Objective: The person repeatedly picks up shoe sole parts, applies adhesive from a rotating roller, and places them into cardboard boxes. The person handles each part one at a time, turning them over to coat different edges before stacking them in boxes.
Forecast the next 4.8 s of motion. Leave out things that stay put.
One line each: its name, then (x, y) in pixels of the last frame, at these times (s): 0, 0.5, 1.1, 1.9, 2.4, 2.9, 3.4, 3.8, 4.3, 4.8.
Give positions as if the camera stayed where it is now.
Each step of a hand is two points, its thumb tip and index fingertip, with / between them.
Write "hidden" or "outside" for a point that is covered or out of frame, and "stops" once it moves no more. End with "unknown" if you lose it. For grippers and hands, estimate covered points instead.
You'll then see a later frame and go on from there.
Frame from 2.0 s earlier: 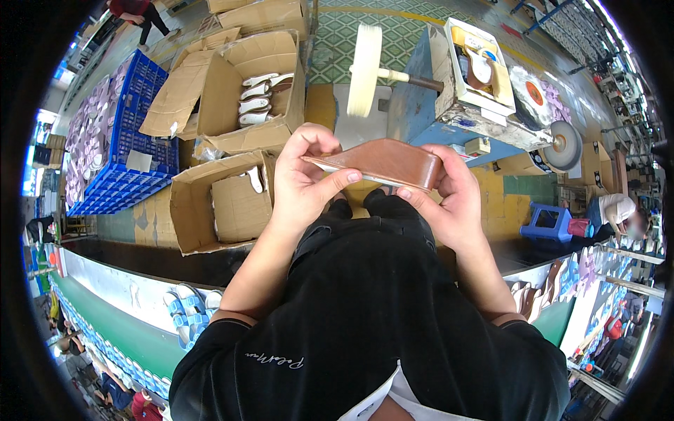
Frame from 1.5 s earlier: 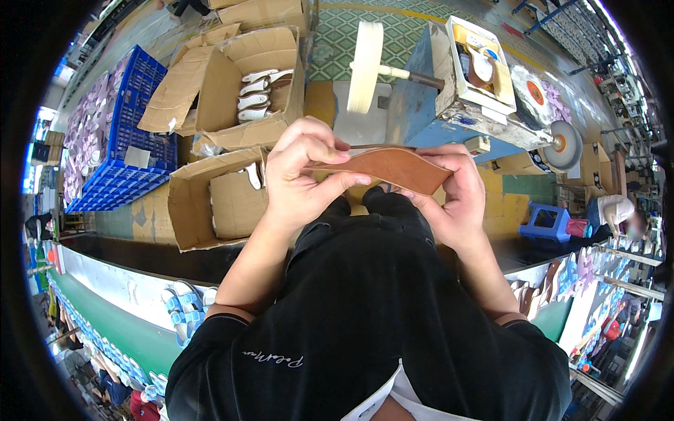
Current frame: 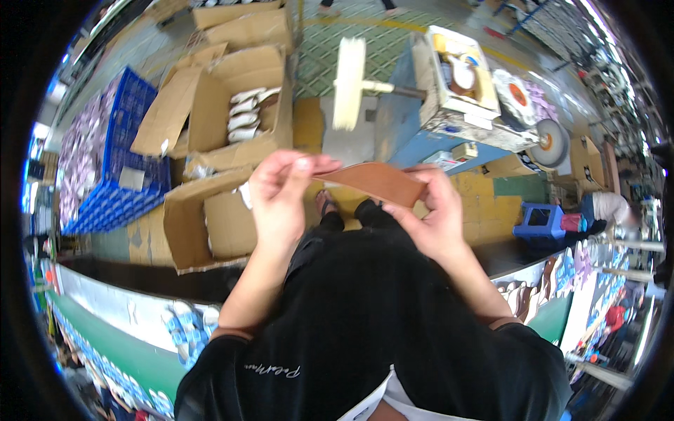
brown and white wedge heel: (374, 182) (327, 165) (332, 183) (336, 205) (344, 208) (348, 208) (345, 209) (351, 224) (334, 176) (353, 201)
brown and white wedge heel: (461, 74) (461, 74) (429, 67) (326, 193) (332, 197) (338, 198) (332, 197) (346, 180) (346, 172) (339, 189)
thin rubber band: hidden hidden hidden hidden hidden hidden (477, 83) (372, 166) (348, 233) (374, 173)
left hand: (305, 163)/(309, 163) (322, 163)/(332, 154) (312, 160)/(339, 168) (330, 194)/(339, 180) (336, 194)/(336, 183) (341, 195)/(341, 183) (336, 193)/(336, 182) (338, 163)/(345, 156) (343, 187)/(326, 168) (350, 215)/(339, 178)
right hand: (389, 205)/(405, 182) (354, 215)/(361, 194) (431, 90)/(456, 65) (417, 130)/(415, 104) (449, 63)/(449, 64) (477, 69)/(481, 71) (476, 66)/(475, 68) (382, 163)/(378, 163) (375, 268)/(380, 271) (393, 164)/(387, 166)

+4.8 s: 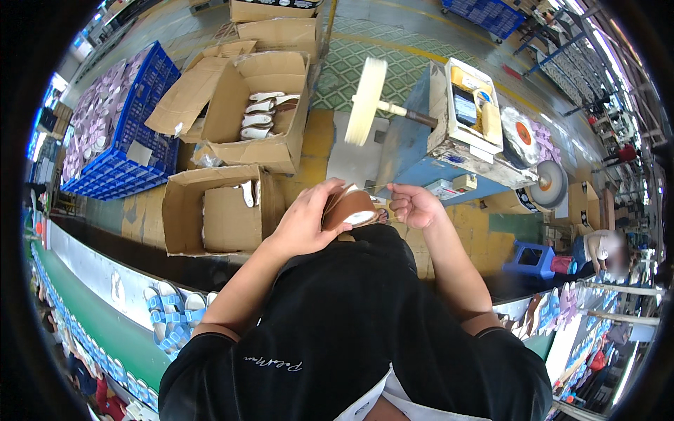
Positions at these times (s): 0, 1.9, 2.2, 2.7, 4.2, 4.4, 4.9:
brown and white wedge heel: (353, 212) (250, 194) stops
brown and white wedge heel: (342, 197) (241, 196) stops
brown and white wedge heel: hidden hidden hidden (484, 340) (469, 280) (430, 226) (366, 209)
left hand: (349, 224)/(344, 188) (256, 203)/(243, 209) (260, 199)/(249, 202) (296, 194)/(299, 191) (363, 199)/(364, 199) (400, 232)/(408, 200) (356, 211)/(356, 173)
right hand: (395, 184)/(389, 185) (357, 234)/(360, 239) (365, 235)/(367, 236) (459, 292)/(462, 286) (444, 291)/(459, 294) (402, 250)/(425, 228) (376, 241)/(370, 212)

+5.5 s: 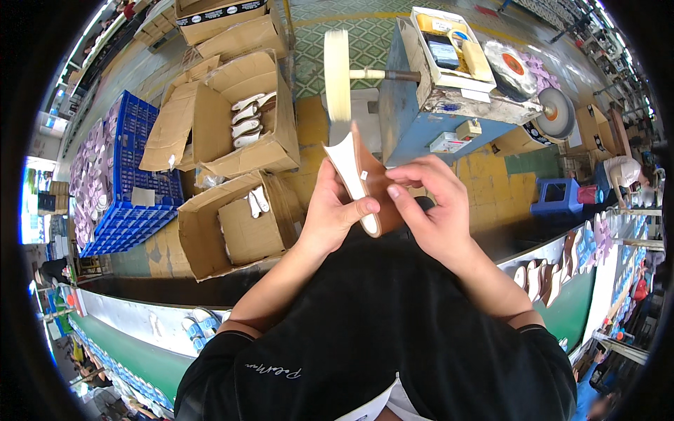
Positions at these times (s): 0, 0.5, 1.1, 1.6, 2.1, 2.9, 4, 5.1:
brown and white wedge heel: (363, 181) (363, 186) (362, 183) (368, 186) (373, 200) (380, 186) (365, 197) (351, 171)
left hand: (380, 203)/(354, 151) (388, 226)/(352, 153) (392, 216)/(345, 159) (387, 209)/(354, 157) (360, 182)/(369, 164) (381, 200)/(373, 178) (371, 194)/(373, 180) (322, 156)/(348, 152)
right hand: (393, 190)/(395, 176) (383, 197)/(387, 192) (387, 192)/(388, 184) (391, 191)/(396, 187) (407, 185)/(409, 186) (394, 185)/(391, 192) (392, 180)/(403, 155) (362, 215)/(359, 180)

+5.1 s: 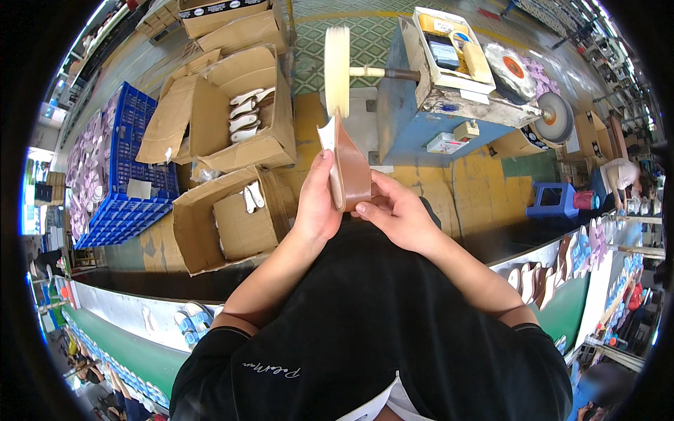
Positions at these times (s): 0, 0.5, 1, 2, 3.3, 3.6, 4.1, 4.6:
brown and white wedge heel: (347, 166) (331, 166) (345, 142) (343, 135) (346, 136) (345, 135) (348, 143) (344, 137)
left hand: (319, 151)/(345, 149) (308, 150)/(331, 150) (326, 138)/(337, 137) (326, 125)/(329, 126) (327, 128)/(331, 128) (327, 127)/(331, 127) (328, 135)/(338, 134) (329, 132)/(341, 131)
right hand: (357, 211)/(355, 176) (340, 205)/(343, 182) (344, 147)/(351, 146) (353, 139)/(356, 136) (358, 142)/(361, 135) (353, 140)/(357, 132) (350, 148)/(356, 139) (337, 139)/(349, 133)

